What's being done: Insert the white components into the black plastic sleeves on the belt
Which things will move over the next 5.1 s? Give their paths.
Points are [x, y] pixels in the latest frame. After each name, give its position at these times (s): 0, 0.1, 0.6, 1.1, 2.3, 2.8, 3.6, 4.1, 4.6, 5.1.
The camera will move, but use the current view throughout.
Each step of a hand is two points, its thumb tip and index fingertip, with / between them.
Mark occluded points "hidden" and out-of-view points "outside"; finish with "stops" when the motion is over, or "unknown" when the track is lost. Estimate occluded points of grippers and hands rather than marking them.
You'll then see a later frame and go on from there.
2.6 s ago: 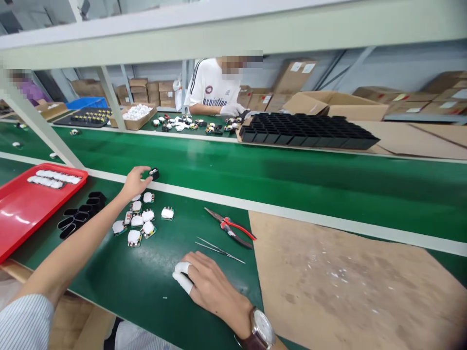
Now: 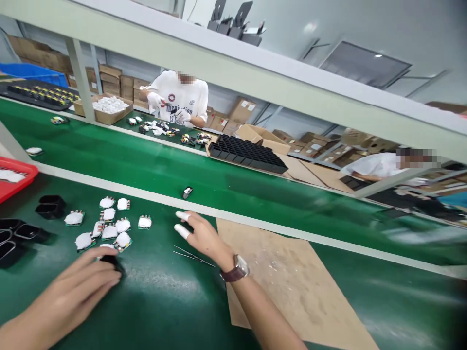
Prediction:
black plastic sleeve: [109, 262] [134, 267] [132, 271] [135, 276] [133, 286] [139, 283] [140, 278] [138, 279] [139, 279] [142, 273]
white component: [144, 222] [144, 222] [152, 252] [152, 264] [156, 264] [154, 281] [152, 277] [149, 275] [147, 275] [144, 270]
metal tweezers: [194, 256] [194, 256] [194, 256] [194, 256] [194, 256] [194, 256] [194, 256] [194, 256] [194, 256] [183, 261]
left hand: [104, 281]/[118, 280] [127, 279]/[143, 281] [129, 282]/[139, 264] [137, 285]/[142, 259] [134, 300]/[148, 265] [141, 288]/[152, 262] [141, 286]/[151, 259] [142, 286]/[152, 260] [142, 288]/[152, 261] [135, 284]/[142, 277]
right hand: [178, 226]/[176, 214] [160, 235]/[157, 217] [156, 262]/[152, 254] [160, 274]/[150, 258] [164, 271]/[161, 251] [170, 291]/[160, 280] [173, 287]/[164, 296] [168, 284]/[157, 288] [157, 286]/[152, 287] [191, 265]/[181, 264]

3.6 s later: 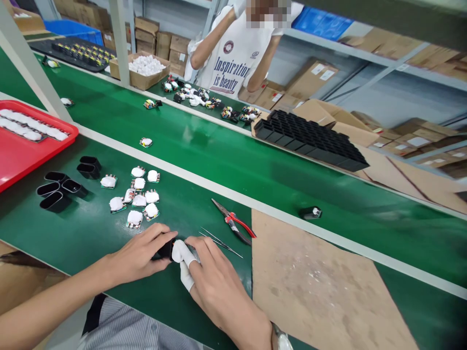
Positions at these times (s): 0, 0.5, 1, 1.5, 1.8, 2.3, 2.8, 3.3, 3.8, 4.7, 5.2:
black plastic sleeve: [166, 249] [168, 248] [170, 244] [176, 248] [176, 246] [167, 245] [163, 241] [162, 238] [161, 241] [210, 226] [196, 152]
white component: [179, 251] [177, 248] [175, 245] [175, 243] [175, 243] [171, 243] [169, 240] [167, 237] [167, 239] [203, 215] [198, 149]
metal tweezers: [222, 243] [222, 243] [222, 243] [211, 243] [203, 243] [187, 246] [185, 244] hidden hidden [208, 232] [231, 245]
white component: [146, 142] [146, 142] [146, 142] [146, 142] [146, 142] [146, 142] [146, 142] [146, 142] [146, 142] [146, 142] [271, 186]
left hand: [166, 255]/[179, 235] [168, 256]/[180, 235] [168, 257]/[180, 236] [162, 253]/[169, 249] [163, 251]/[168, 252] [163, 253]/[165, 240] [162, 253]/[166, 237] [162, 252]/[166, 236] [162, 252]/[167, 237] [168, 214]/[163, 210] [185, 159]/[188, 146]
right hand: [201, 268]/[191, 273] [196, 263]/[184, 263] [183, 261]/[178, 260] [220, 250]/[208, 245] [209, 248]/[201, 239] [204, 260]/[195, 267] [203, 255]/[196, 266] [187, 253]/[189, 265] [196, 251]/[192, 264] [208, 236]/[207, 224] [269, 199]/[270, 188]

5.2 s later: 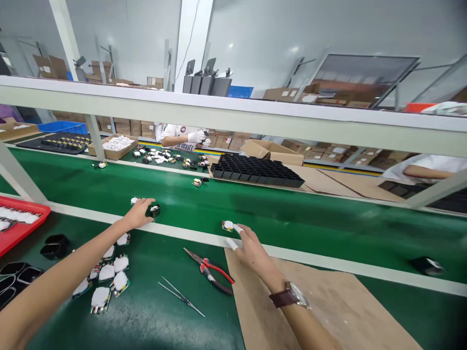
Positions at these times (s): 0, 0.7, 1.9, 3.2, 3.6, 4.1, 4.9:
black plastic sleeve: [153, 211] [189, 248] stops
white component: [155, 208] [190, 246] stops
white component: [228, 226] [169, 256] [151, 263] [160, 303] [153, 309] [146, 311] [131, 325]
white component: [135, 201] [142, 246] [136, 258] stops
black plastic sleeve: [53, 251] [53, 251] [53, 251] [128, 312] [131, 311] [130, 330] [128, 325]
left hand: [153, 215]/[154, 203] [142, 249]/[150, 231] [68, 288]/[79, 268] [141, 321]/[139, 310] [132, 331]/[141, 288] outside/[145, 300] [135, 338]/[142, 293]
right hand: [232, 238]/[230, 227] [172, 263]/[163, 255] [122, 331]/[121, 299] [172, 314]/[158, 292] [163, 316]/[156, 294] [162, 324]/[153, 297] [157, 346]/[138, 307]

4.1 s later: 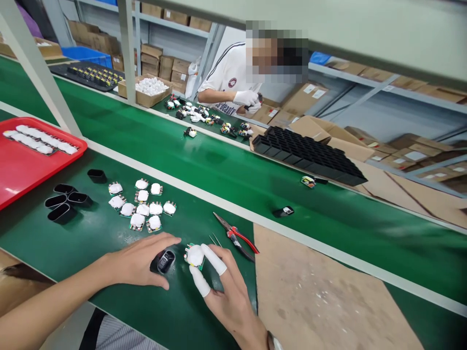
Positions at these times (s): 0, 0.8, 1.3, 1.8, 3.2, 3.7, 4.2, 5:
metal tweezers: [219, 245] [219, 245] [219, 245] [219, 245] [219, 245] [224, 253] [197, 260] [192, 259]
white component: [194, 256] [175, 261] [175, 259] [176, 259] [170, 254] [176, 255] stops
left hand: [167, 285]/[180, 243] [174, 269]/[180, 238] [173, 267]/[180, 238] [174, 265]/[181, 236] [170, 270]/[179, 235] [169, 264]/[176, 265] [169, 263]/[176, 247] [170, 264]/[177, 248]
right hand: [202, 267]/[201, 246] [193, 280]/[181, 249] [196, 275]/[183, 252] [198, 277]/[185, 262] [176, 272]/[172, 262] [222, 258]/[224, 241] [213, 277]/[204, 282] [216, 279]/[204, 288]

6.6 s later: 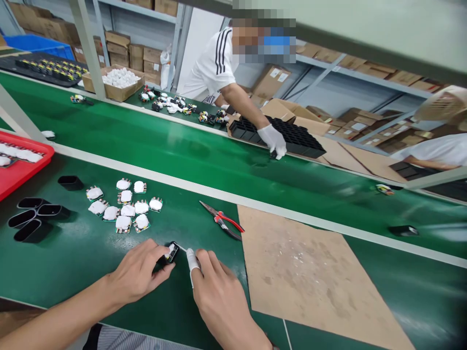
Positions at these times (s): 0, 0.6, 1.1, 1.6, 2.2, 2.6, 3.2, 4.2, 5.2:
metal tweezers: [186, 251] [200, 240] [198, 224] [200, 224] [209, 233] stops
white component: [170, 250] [171, 251] [172, 219] [180, 141] [298, 190] stops
white component: [155, 205] [155, 205] [155, 205] [155, 205] [155, 205] [165, 217] [176, 228] [179, 234] [186, 247]
black plastic sleeve: [168, 255] [168, 256] [169, 226] [179, 146] [294, 193] stops
black plastic sleeve: [70, 183] [70, 183] [70, 183] [70, 183] [70, 182] [154, 259] [150, 257] [161, 249] [165, 245]
white component: [47, 134] [47, 134] [47, 134] [47, 134] [47, 134] [47, 134] [134, 155] [159, 202] [159, 202]
left hand: [167, 262]/[170, 252] [166, 261]/[171, 250] [153, 219]/[153, 220] [157, 150]/[154, 146] [90, 182]/[91, 179] [166, 278]/[166, 256] [137, 157]/[139, 158] [168, 281]/[176, 235] [166, 235]/[178, 237]
right hand: [206, 273]/[196, 282] [220, 254]/[209, 254] [208, 232]/[200, 223] [220, 238]/[204, 229] [180, 227]/[171, 216] [179, 223]/[163, 217] [183, 240]/[177, 227] [188, 242]/[179, 227] [195, 257]/[189, 242]

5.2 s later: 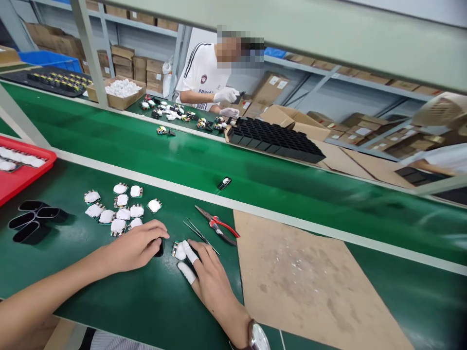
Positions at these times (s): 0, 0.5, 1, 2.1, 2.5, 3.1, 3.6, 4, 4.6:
metal tweezers: [201, 236] [201, 236] [201, 236] [201, 236] [196, 229] [179, 244] [180, 242] [181, 246] [179, 247]
white component: [180, 251] [183, 256] [175, 256] [169, 252] [165, 244] stops
left hand: [158, 238]/[171, 240] [166, 257]/[174, 234] [161, 254]/[175, 235] [163, 259]/[172, 239] [159, 253]/[174, 238] [159, 249]/[166, 227] [160, 251]/[167, 229] [161, 251]/[167, 229] [162, 250]/[167, 242]
right hand: [187, 261]/[181, 245] [192, 265]/[188, 249] [186, 266]/[178, 253] [172, 264]/[172, 259] [199, 241]/[195, 225] [193, 253]/[184, 256] [195, 251]/[188, 260] [195, 253]/[189, 264] [194, 253]/[186, 261]

